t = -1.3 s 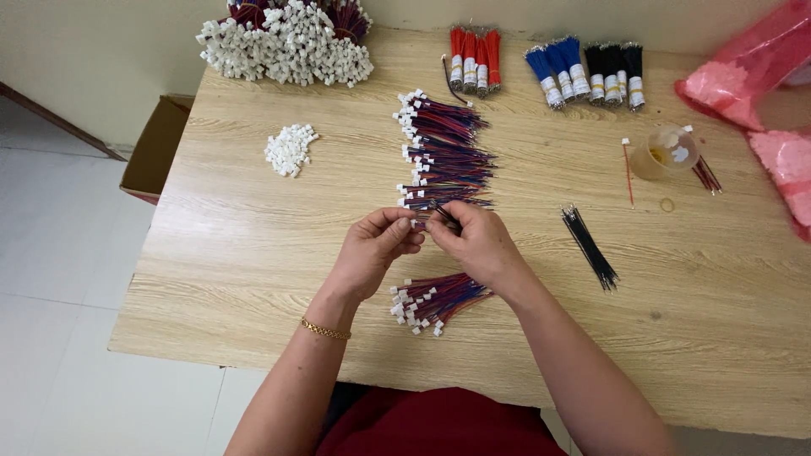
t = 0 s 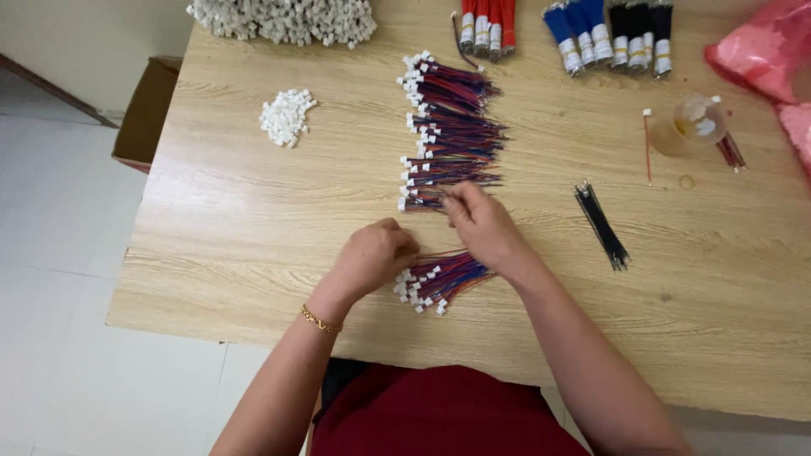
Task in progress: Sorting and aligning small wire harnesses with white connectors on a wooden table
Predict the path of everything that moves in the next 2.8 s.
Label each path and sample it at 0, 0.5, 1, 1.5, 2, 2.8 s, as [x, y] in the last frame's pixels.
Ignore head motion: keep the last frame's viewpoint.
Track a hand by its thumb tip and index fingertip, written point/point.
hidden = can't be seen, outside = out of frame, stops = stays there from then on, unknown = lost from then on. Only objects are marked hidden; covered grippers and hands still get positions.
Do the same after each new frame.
small bunch of black wires: [454, 200] [462, 199] [455, 199] [455, 198] [451, 197] [473, 183]
left hand: [414, 259]/[412, 252] [409, 229]/[416, 221] [410, 201]/[415, 191] [412, 201]/[413, 186] [412, 200]/[415, 188] [407, 200]/[409, 180]
right hand: [449, 204]/[445, 199] [440, 207]/[442, 201] [437, 208]/[437, 204] [434, 205]/[439, 201] [435, 201]/[445, 198] [458, 182]/[451, 168]

